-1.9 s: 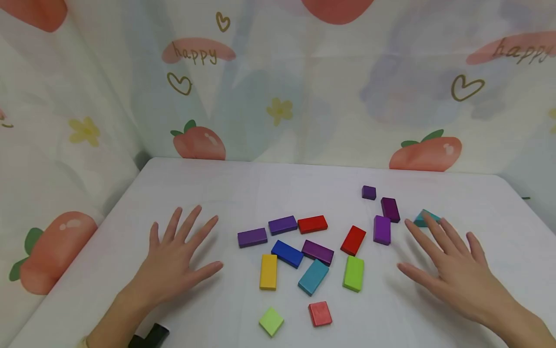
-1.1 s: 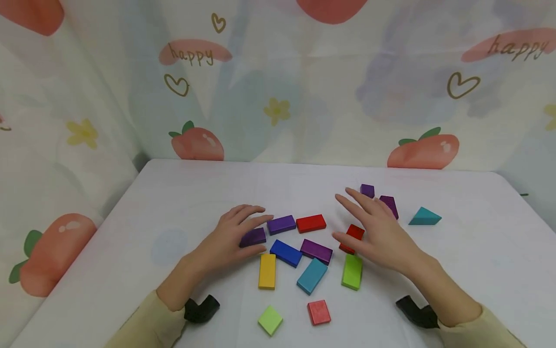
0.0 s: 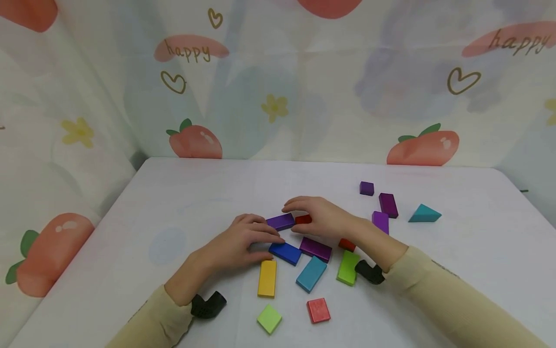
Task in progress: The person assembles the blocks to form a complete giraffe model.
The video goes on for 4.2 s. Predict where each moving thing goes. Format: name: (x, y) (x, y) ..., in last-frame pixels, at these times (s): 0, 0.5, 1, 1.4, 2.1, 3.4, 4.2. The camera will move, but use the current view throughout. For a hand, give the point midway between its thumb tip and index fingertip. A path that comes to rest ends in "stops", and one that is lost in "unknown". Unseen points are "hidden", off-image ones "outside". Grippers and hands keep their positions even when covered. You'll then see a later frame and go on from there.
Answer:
violet rectangular block: (280, 222) (279, 223) (282, 228) (283, 234) stops
right hand: (297, 220) (295, 222) (299, 228) (301, 234) (301, 236) (331, 251) (331, 251)

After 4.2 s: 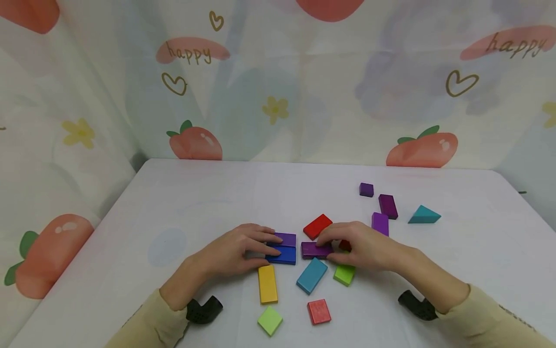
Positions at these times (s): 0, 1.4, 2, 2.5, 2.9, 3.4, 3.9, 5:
red rectangular block: (317, 226) (317, 226) (318, 227) (316, 231) (313, 238) stops
right hand: (331, 253) (327, 253) (327, 224) (329, 230) (326, 238) (327, 239) (326, 241) (323, 247)

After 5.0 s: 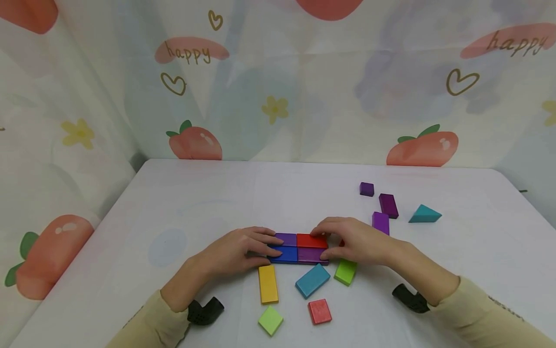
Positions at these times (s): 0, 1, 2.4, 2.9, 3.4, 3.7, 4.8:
teal rectangular block: (313, 280) (312, 282) (330, 287) (327, 289) (327, 289) (325, 284) (324, 281)
right hand: (324, 247) (325, 282) (335, 291) (334, 297) (334, 293) (332, 291) (332, 284)

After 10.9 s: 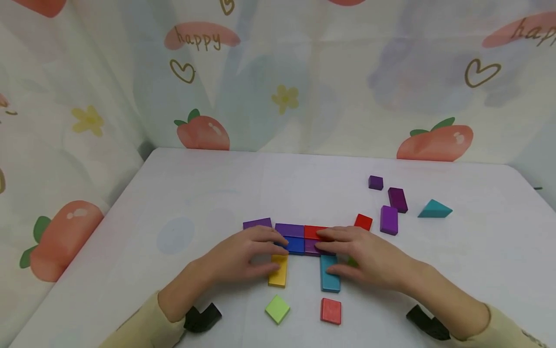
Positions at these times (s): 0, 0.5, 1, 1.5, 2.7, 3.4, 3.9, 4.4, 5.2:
light green square block: (277, 309) (278, 310) (274, 306) (275, 296) stops
left hand: (293, 264) (286, 306) (282, 307) (283, 301) (299, 263) stops
right hand: (329, 259) (330, 259) (330, 259) (330, 259) (332, 253) (338, 304) (338, 313) (339, 306) (339, 304)

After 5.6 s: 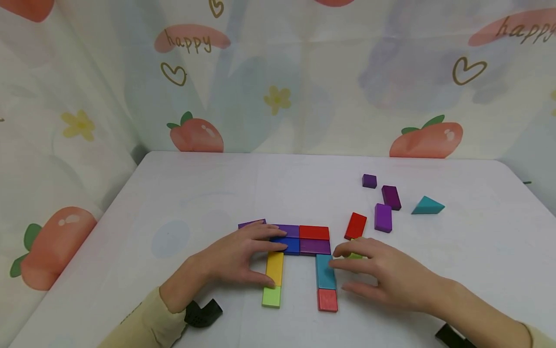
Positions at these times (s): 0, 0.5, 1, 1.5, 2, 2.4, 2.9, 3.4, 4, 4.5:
lime green rectangular block: (354, 255) (354, 255) (353, 255) (347, 241) (345, 234) (344, 235) (342, 240) (341, 236) stops
red rectangular block: (355, 226) (355, 226) (355, 226) (350, 212) (348, 208) stops
right hand: (343, 278) (358, 256) (357, 257) (353, 244) (353, 236) (354, 238) (353, 245) (351, 240) (355, 222) (352, 210)

